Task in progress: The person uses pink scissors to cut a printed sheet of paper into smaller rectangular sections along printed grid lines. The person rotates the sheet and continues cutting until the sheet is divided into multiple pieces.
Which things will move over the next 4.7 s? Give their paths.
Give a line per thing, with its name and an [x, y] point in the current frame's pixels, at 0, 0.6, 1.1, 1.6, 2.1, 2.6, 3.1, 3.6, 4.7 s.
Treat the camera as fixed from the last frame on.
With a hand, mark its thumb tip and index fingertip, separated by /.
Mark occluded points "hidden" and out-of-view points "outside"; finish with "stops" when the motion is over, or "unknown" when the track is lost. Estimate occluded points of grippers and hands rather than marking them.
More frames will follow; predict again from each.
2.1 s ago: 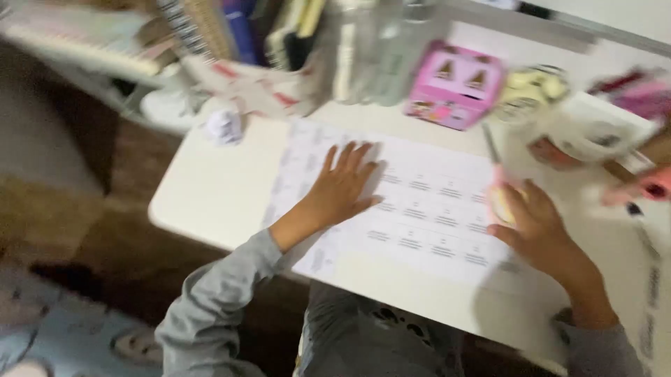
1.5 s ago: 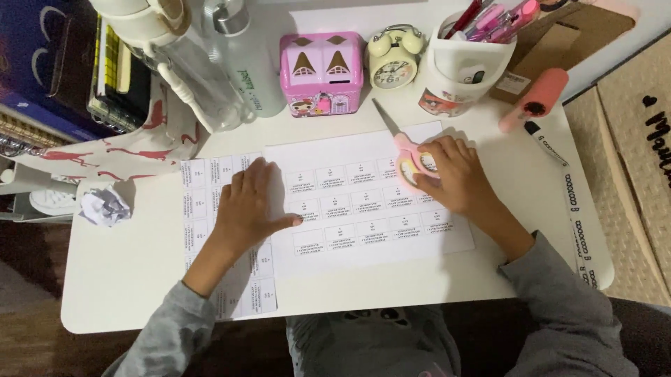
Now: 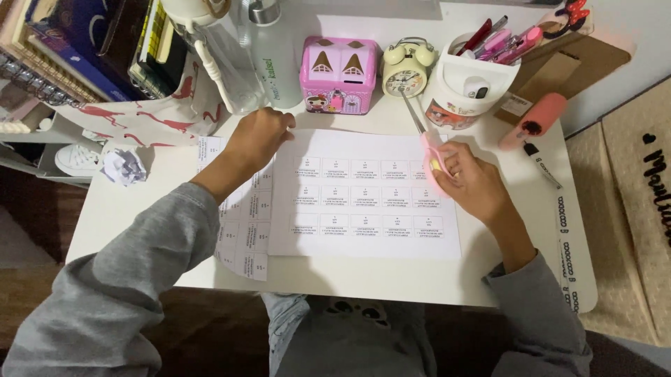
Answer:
pink scissors: [429, 145] [435, 137] [426, 164] [450, 142] [426, 146] [433, 153] [398, 205] [363, 226] [362, 231]
white sheet with printed label grid: [365, 194] [359, 188] [297, 173] [325, 134] [313, 170] [306, 165] [305, 118] [299, 137] [298, 146]
left hand: [283, 135]/[287, 127] [268, 127]/[272, 120] [154, 143]/[156, 145] [159, 113]/[182, 113] [348, 254]/[362, 242] [309, 178]/[348, 186] [322, 167]/[331, 160] [308, 204]/[323, 184] [320, 210]/[305, 210]
right hand: [438, 175]/[444, 150] [441, 171]/[443, 140] [416, 175]/[417, 152] [422, 153]/[411, 138] [394, 161]/[375, 159] [425, 175]/[419, 161] [391, 227]/[374, 211] [364, 246]/[343, 238] [358, 244]/[344, 226]

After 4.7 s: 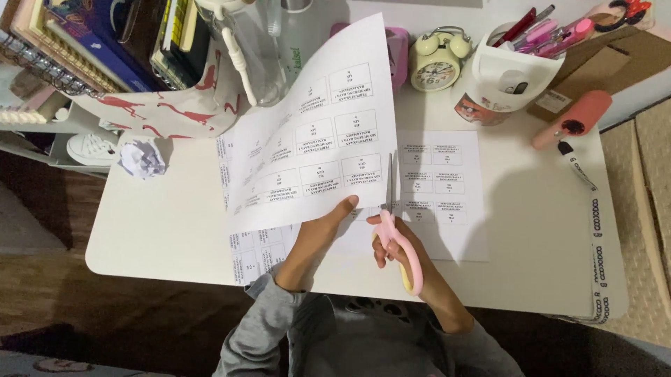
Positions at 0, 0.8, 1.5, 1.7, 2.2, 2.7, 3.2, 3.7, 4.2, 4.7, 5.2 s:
left hand: [355, 207]/[334, 205] [360, 197]/[335, 189] [368, 191]/[334, 177] [362, 190]/[329, 176] [363, 186]/[326, 172] [362, 189]/[329, 177] [365, 191]/[330, 175] [363, 189]/[328, 173] [365, 198]/[332, 185] [363, 198]/[330, 181] [368, 190]/[333, 177]

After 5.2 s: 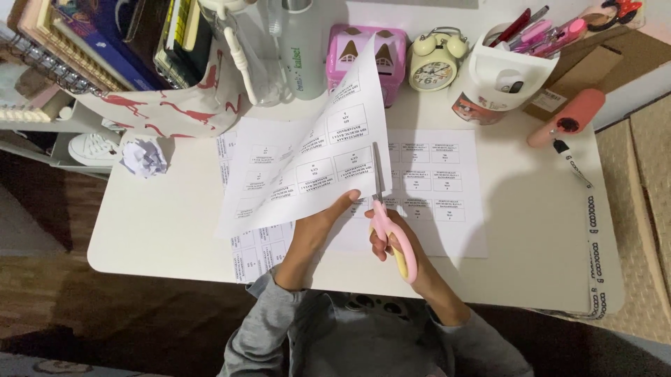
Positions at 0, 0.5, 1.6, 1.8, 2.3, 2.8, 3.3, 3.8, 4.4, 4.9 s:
pink scissors: [382, 215] [402, 201] [384, 188] [384, 188] [387, 187] [387, 187] [386, 186] [385, 186] [385, 186] [396, 191]
white sheet with printed label grid: [313, 142] [322, 108] [316, 108] [318, 109] [319, 110] [319, 111] [315, 111] [312, 111] [313, 112] [317, 126]
left hand: [368, 185]/[333, 173] [379, 172]/[347, 158] [368, 142]/[344, 146] [368, 146]/[345, 148] [367, 153]/[344, 153] [368, 154]/[344, 155] [366, 156]/[345, 155] [361, 156]/[342, 156] [354, 166]/[339, 166] [368, 182]/[349, 170]
right hand: [390, 234]/[368, 213] [412, 222]/[384, 199] [390, 205]/[371, 187] [391, 206]/[372, 188] [395, 206]/[374, 187] [392, 206]/[372, 187] [387, 201]/[371, 183] [385, 207]/[373, 190] [383, 209]/[374, 190] [393, 208]/[381, 193]

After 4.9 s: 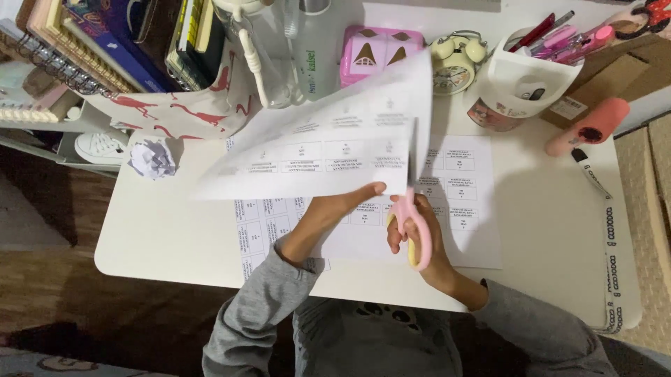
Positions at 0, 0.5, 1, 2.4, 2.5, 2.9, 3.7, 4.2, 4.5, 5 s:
pink scissors: [409, 201] [411, 201] [416, 196] [415, 202] [417, 202] [421, 197] [425, 204] [425, 204] [429, 207] [431, 187]
white sheet with printed label grid: [330, 134] [334, 131] [337, 134] [336, 132] [338, 134] [338, 134] [336, 141] [335, 141] [338, 138] [308, 113]
left hand: [383, 194]/[361, 179] [387, 206]/[363, 184] [389, 214]/[366, 197] [391, 207]/[369, 194] [396, 210]/[371, 197] [414, 199]/[396, 183] [420, 221]/[408, 186] [404, 227]/[391, 192] [390, 209]/[380, 185] [358, 191]/[360, 169]
right hand: [406, 219]/[393, 202] [410, 217]/[396, 204] [411, 210]/[402, 200] [407, 210]/[398, 203] [410, 210]/[399, 202] [411, 207]/[403, 200] [411, 206]/[409, 200] [412, 208]/[409, 198] [414, 205]/[411, 196] [421, 206]/[418, 206]

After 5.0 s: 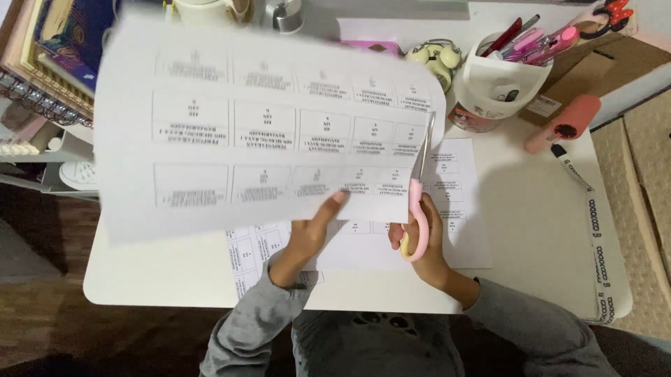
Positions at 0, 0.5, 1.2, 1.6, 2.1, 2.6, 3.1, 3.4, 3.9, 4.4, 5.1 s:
pink scissors: [416, 192] [408, 183] [427, 182] [430, 181] [431, 181] [431, 181] [436, 182] [445, 175] [447, 175] [439, 169] [453, 174]
white sheet with printed label grid: [288, 128] [305, 109] [315, 112] [318, 116] [319, 117] [319, 116] [324, 115] [335, 116] [335, 116] [326, 103] [343, 122]
left hand: [343, 201]/[345, 179] [345, 165]/[341, 156] [357, 191]/[350, 179] [358, 191]/[351, 180] [359, 192]/[353, 183] [358, 193]/[354, 186] [359, 194]/[355, 188] [360, 195]/[357, 191] [361, 196]/[358, 194] [353, 191]/[349, 190] [357, 216]/[351, 233]
right hand: [407, 211]/[405, 211] [402, 200]/[404, 205] [417, 195]/[412, 190] [419, 193]/[413, 185] [416, 195]/[414, 184] [417, 195]/[413, 184] [420, 194]/[417, 180] [434, 182]/[432, 170] [430, 183]/[430, 170] [429, 184]/[424, 177] [440, 180]/[436, 174]

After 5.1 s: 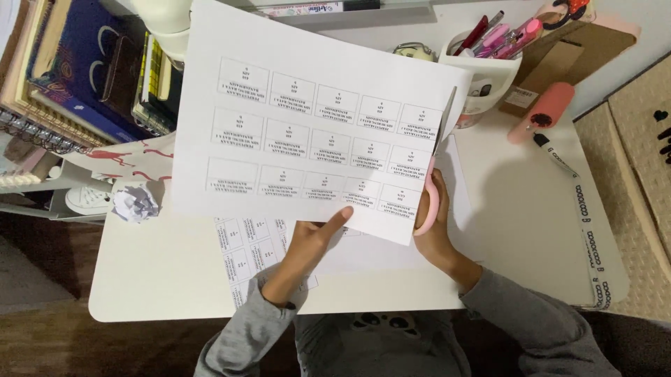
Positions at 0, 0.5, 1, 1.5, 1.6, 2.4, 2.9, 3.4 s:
pink scissors: [432, 172] [434, 175] [412, 178] [396, 192] stops
white sheet with printed label grid: [322, 131] [326, 130] [272, 74] [273, 83] [269, 86] stops
left hand: [343, 220]/[339, 238] [350, 221]/[344, 237] [290, 160]/[279, 135] [262, 154]/[248, 125] [258, 154]/[245, 127] stops
right hand: [420, 179]/[417, 174] [419, 177]/[417, 171] [410, 197]/[394, 184] [400, 207]/[385, 197] [397, 207]/[382, 200] stops

